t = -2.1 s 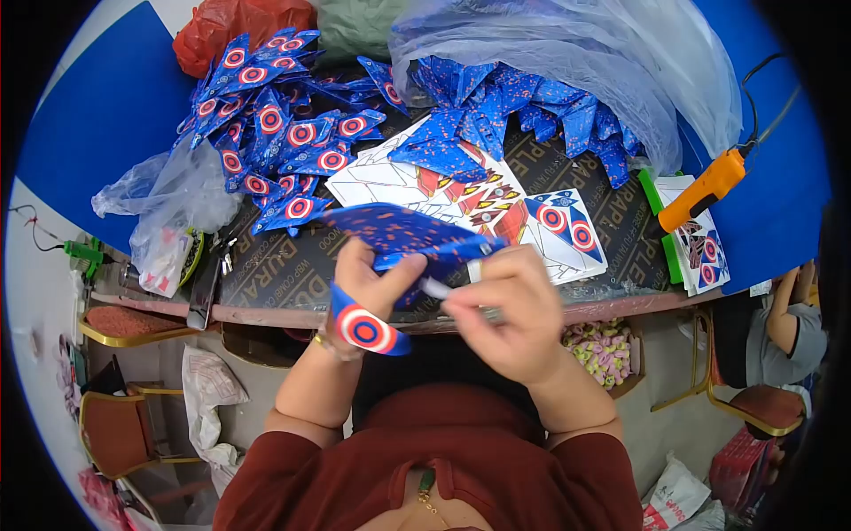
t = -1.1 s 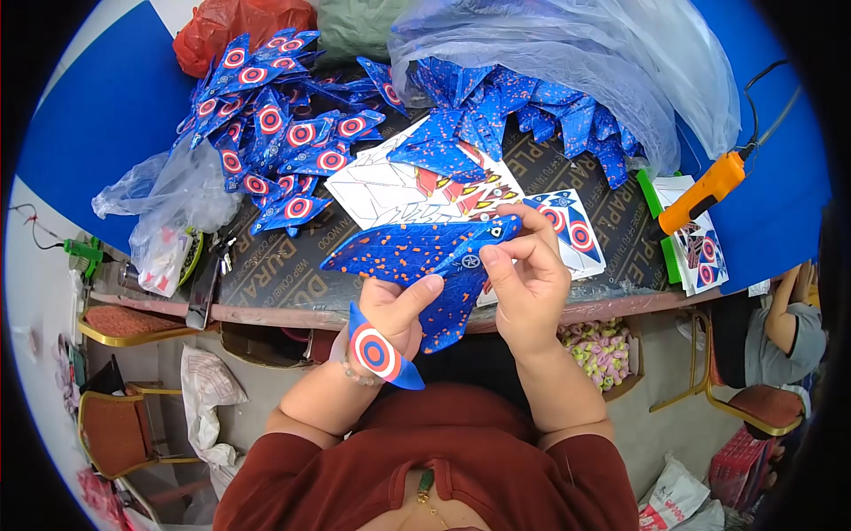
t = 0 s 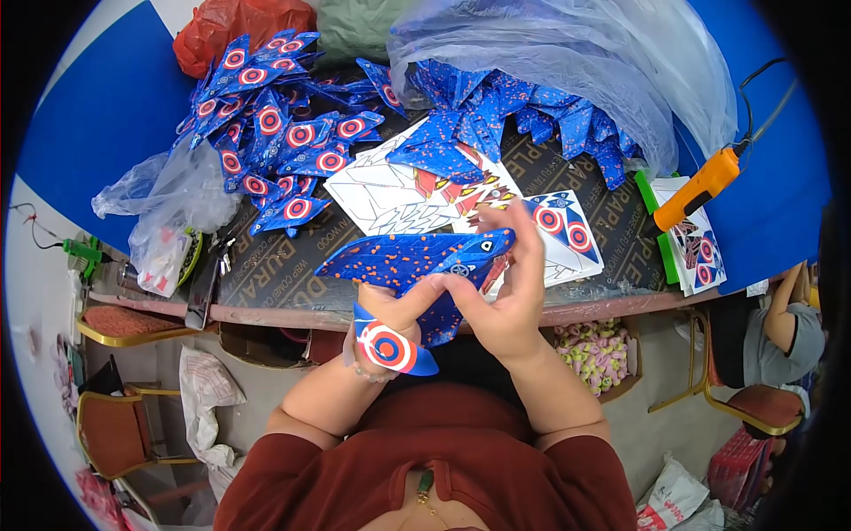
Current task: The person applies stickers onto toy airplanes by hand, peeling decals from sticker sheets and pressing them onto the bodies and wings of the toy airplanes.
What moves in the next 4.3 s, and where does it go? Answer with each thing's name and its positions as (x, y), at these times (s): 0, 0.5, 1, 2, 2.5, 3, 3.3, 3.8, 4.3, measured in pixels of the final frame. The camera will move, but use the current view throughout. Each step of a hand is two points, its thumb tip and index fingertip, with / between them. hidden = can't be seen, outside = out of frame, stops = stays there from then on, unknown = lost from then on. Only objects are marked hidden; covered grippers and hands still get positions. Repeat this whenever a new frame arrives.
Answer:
blue speckled toy airplane: (425, 265) (414, 246) (411, 242) (404, 238) (407, 241) (408, 244) (390, 235) (420, 251) (399, 237)
bullseye wing sticker: (387, 348) (384, 336) (409, 337) (435, 272) (438, 274) (441, 277) (423, 268) (441, 295) (418, 275)
bullseye wing sticker: hidden hidden (360, 323) (322, 330) (326, 332) (333, 334) (329, 330) (327, 333) (307, 316)
blue star sticker: (460, 271) (449, 235) (443, 228) (429, 213) (435, 216) (437, 217) (412, 211) (457, 238) (431, 220)
left hand: (443, 281)/(428, 240) (426, 266)/(427, 236) (414, 252)/(411, 204) (380, 242)/(407, 219) (388, 244)/(419, 223) (428, 273)/(425, 233) (416, 263)/(411, 226) (422, 273)/(439, 240) (399, 257)/(419, 227)
right hand: (446, 276)/(508, 204) (441, 294)/(451, 286) (414, 329)/(428, 328) (450, 277)/(454, 278) (452, 280)/(460, 285) (453, 282)/(462, 289) (479, 278)/(501, 266) (467, 249)/(492, 198) (425, 386)/(406, 339)

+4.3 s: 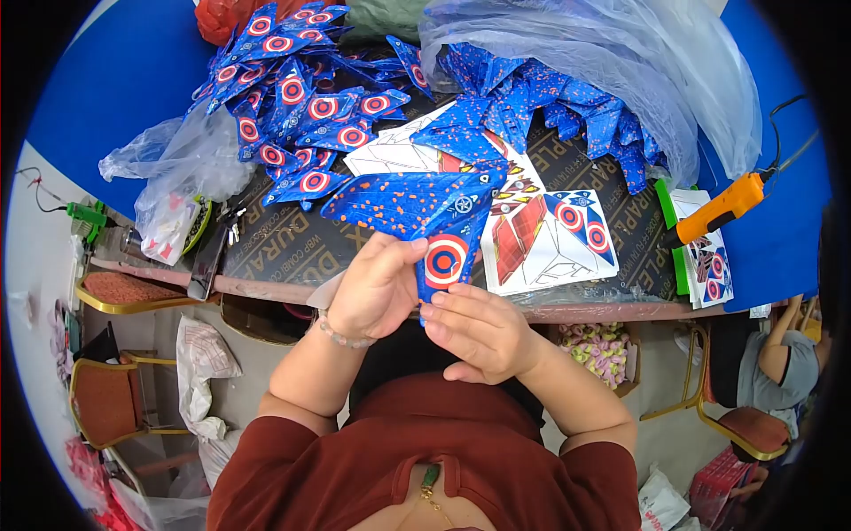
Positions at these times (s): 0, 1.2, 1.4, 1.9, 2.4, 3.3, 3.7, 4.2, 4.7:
blue speckled toy airplane: (428, 219) (441, 241) (469, 271) (462, 266) (456, 262) (454, 268) (453, 266) (453, 292) (462, 301)
bullseye wing sticker: (444, 260) (446, 282) (444, 284) (441, 289) (437, 293) (443, 300) (441, 298) (445, 318) (451, 332)
bullseye wing sticker: (323, 293) (330, 293) (381, 307) (419, 382) (488, 216) (451, 238) (451, 239) (455, 266) (465, 274)
blue star sticker: (463, 204) (477, 236) (479, 243) (484, 259) (489, 275) (494, 279) (496, 289) (497, 301) hidden
left hand: (426, 239)/(447, 211) (437, 256)/(456, 223) (459, 294)/(475, 261) (484, 308)/(491, 276) (457, 280)/(459, 217) (462, 284)/(464, 227) (458, 258)/(468, 236) (442, 253)/(446, 216) (440, 247)/(458, 236)
right hand: (440, 375)/(425, 326) (496, 299)/(512, 232) (495, 293)/(496, 266) (427, 343)/(418, 326) (520, 247)/(529, 240) (479, 247)/(489, 250) (477, 252)/(490, 251) (472, 279)/(479, 268) (454, 302)/(471, 277)

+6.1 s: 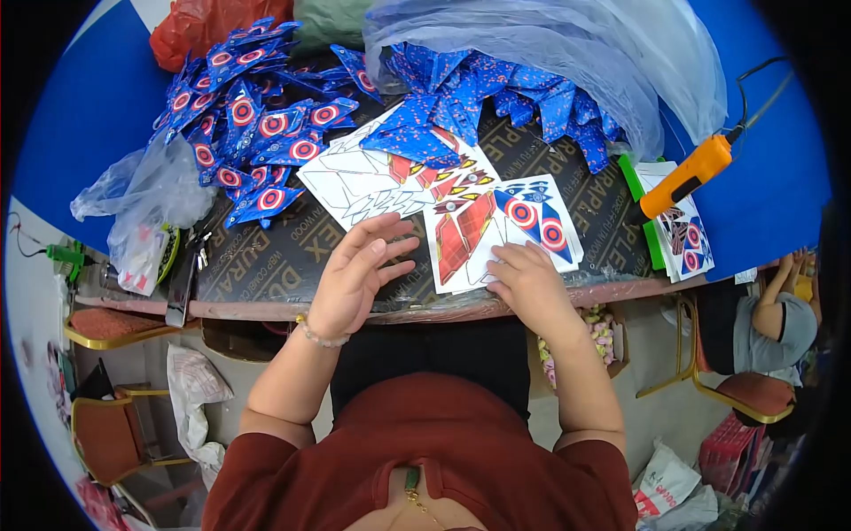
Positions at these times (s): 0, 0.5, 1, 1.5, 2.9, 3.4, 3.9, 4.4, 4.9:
white sticker sheet: (499, 235) (429, 292) (455, 268) (440, 268) (419, 300) (427, 278) (487, 259) (446, 218) (440, 228)
bullseye wing sticker: (521, 212) (456, 250) (455, 268) (444, 269) (372, 342) (370, 326) (369, 318) (368, 311) (384, 324)
bullseye wing sticker: (553, 234) (497, 257) (482, 235) (477, 230) hidden (542, 211) (378, 324) (333, 292) (330, 340)
blue star sticker: (529, 194) (450, 230) (445, 238) (439, 230) (429, 260) (417, 240) (483, 244) (413, 240) (425, 260)
left hand: (380, 240)/(395, 214) (376, 235)/(413, 248) (438, 308)/(447, 288) (428, 301)/(435, 283) (407, 313)/(436, 258) (403, 292)/(418, 236) (440, 336)/(456, 300) (388, 246)/(415, 227) (419, 271)/(426, 260)
right hand: (494, 290)/(492, 261) (496, 330)/(486, 327) (453, 296)/(455, 263) (445, 287)/(450, 261) (444, 263)/(436, 239) (556, 186)/(546, 193) (389, 367)/(383, 317) (444, 269)/(433, 233) (438, 274)/(438, 257)

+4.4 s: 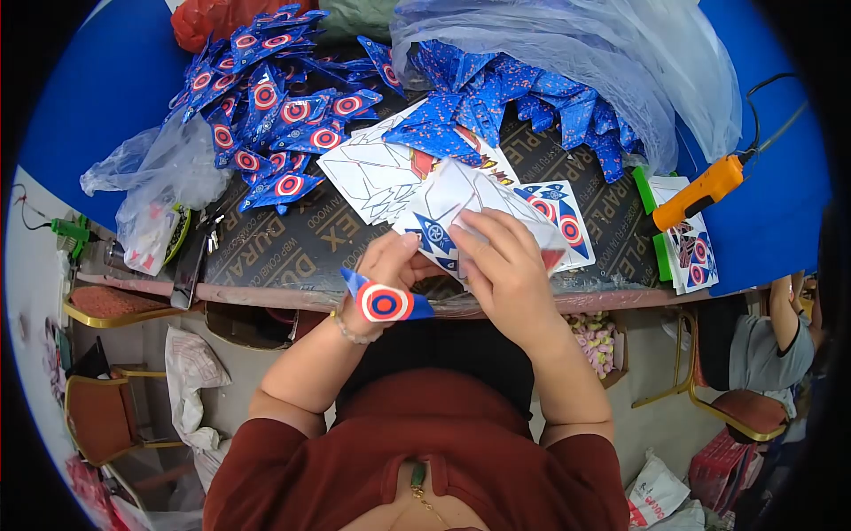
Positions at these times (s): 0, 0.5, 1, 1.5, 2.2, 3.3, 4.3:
white sticker sheet: (479, 215) (471, 224) (542, 246) (486, 241) (471, 225) (372, 168) (316, 177)
bullseye wing sticker: (386, 303) (402, 316) (424, 338) (391, 313) (402, 327) (351, 268) (317, 332)
bullseye wing sticker: (352, 281) (346, 329) (388, 313) (374, 314) (353, 315) hidden hidden
blue star sticker: (435, 235) (446, 256) hidden hidden (389, 257) (361, 227) hidden
left hand: (415, 239)/(441, 223) (442, 266)/(450, 255) (461, 301)/(461, 292) (441, 268)/(452, 255) (441, 278)/(446, 265) (367, 213)/(366, 180) (360, 282)/(377, 286)
right hand: (467, 265)/(461, 229) (462, 269)/(465, 253) (446, 297)/(429, 274) (459, 275)/(458, 253) (476, 264)/(477, 249) (528, 241)/(525, 233) (385, 295)/(406, 268)

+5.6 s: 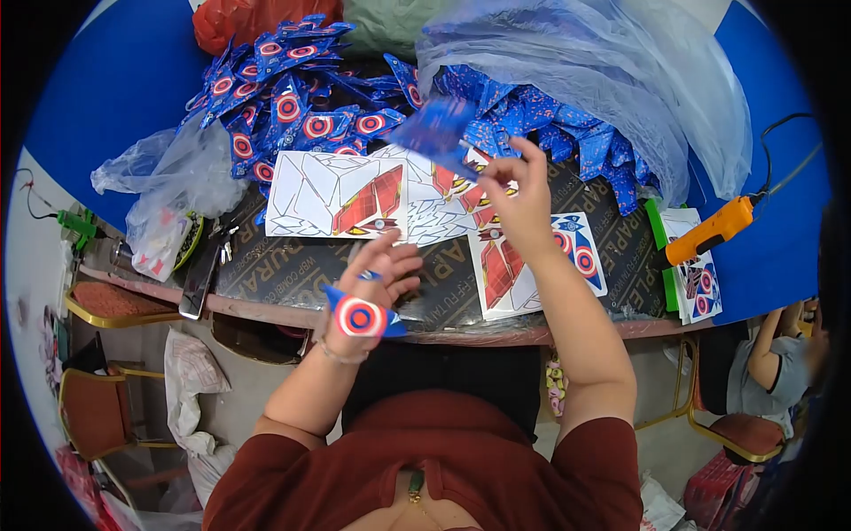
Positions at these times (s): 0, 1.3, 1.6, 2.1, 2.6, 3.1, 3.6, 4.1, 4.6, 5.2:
blue speckled toy airplane: (436, 133) (461, 269) (460, 267) (475, 328) (464, 351) (465, 350) (469, 354) (482, 335) (485, 258) (455, 226)
bullseye wing sticker: (359, 316) (412, 349) (411, 351) (409, 372) (411, 377) (413, 378) (412, 383) (416, 378) (424, 366) (431, 352)
bullseye wing sticker: hidden (370, 338) (367, 340) (369, 343) (371, 347) (372, 350) (374, 352) (380, 352) (387, 347) (389, 344)
blue star sticker: (370, 276) hidden hidden (420, 302) (426, 306) (426, 308) (426, 317) (432, 305) (418, 289) (407, 283)
small blue eye sticker: hidden (506, 325) (500, 325) (495, 345) (479, 333) (479, 330) hidden hidden hidden hidden
small blue eye sticker: hidden (441, 322) (438, 318) (446, 359) (445, 358) (448, 358) (447, 364) (463, 363) (466, 326) (480, 300)
left hand: (386, 256)/(399, 236) (469, 321)/(472, 283) (461, 313)/(462, 278) (469, 351)/(473, 315) (472, 352)/(476, 323) (471, 351)/(478, 317) (468, 360)/(477, 331) (481, 345)/(496, 291) (468, 296)/(473, 233) (464, 286)/(456, 246)
right hand: (483, 183)/(511, 141) (508, 342)/(511, 327) (500, 333)/(507, 326) (507, 349)/(516, 337) (485, 336)/(488, 330) (482, 336)/(491, 333) (477, 339)/(487, 328) (517, 319)/(518, 307) (491, 315)/(496, 306) (480, 308)/(482, 301)

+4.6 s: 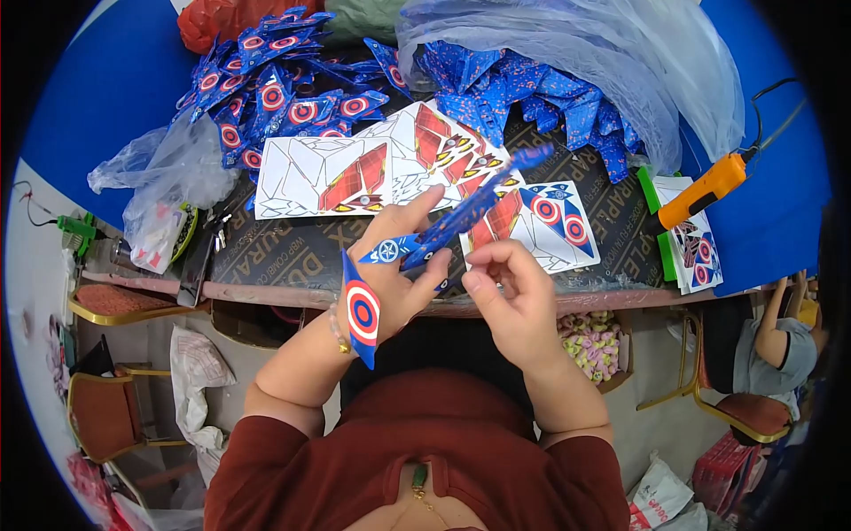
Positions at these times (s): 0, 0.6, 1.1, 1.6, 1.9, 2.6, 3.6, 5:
blue speckled toy airplane: (459, 219) (430, 192) (423, 203) (421, 209) (422, 212) (433, 230) (400, 226) (405, 247)
bullseye wing sticker: (401, 331) (411, 318) (384, 313) (388, 321) (390, 323) hidden (362, 292) (390, 314)
bullseye wing sticker: (362, 311) (368, 311) (333, 306) (339, 312) (341, 314) (350, 295) (316, 291) (336, 305)
blue star sticker: (390, 251) (384, 249) hidden hidden hidden (377, 239) (472, 233) (446, 249)
small blue eye sticker: (440, 287) (459, 264) (450, 268) (451, 273) hidden hidden (457, 188) (475, 225)
left hand: (442, 258)/(441, 191) (441, 250)/(431, 210) (423, 252)/(425, 228) (429, 262)/(429, 232) (432, 265)/(434, 240) (423, 254)/(416, 221) (409, 240)/(419, 205) (431, 257)/(430, 228)
right hand: (466, 275)/(471, 266) (458, 271)/(460, 265) (454, 270)/(457, 268) (452, 275)/(464, 272) (459, 264)/(456, 256) (491, 242)/(494, 217) (488, 228)/(498, 227) (456, 255)/(514, 196)

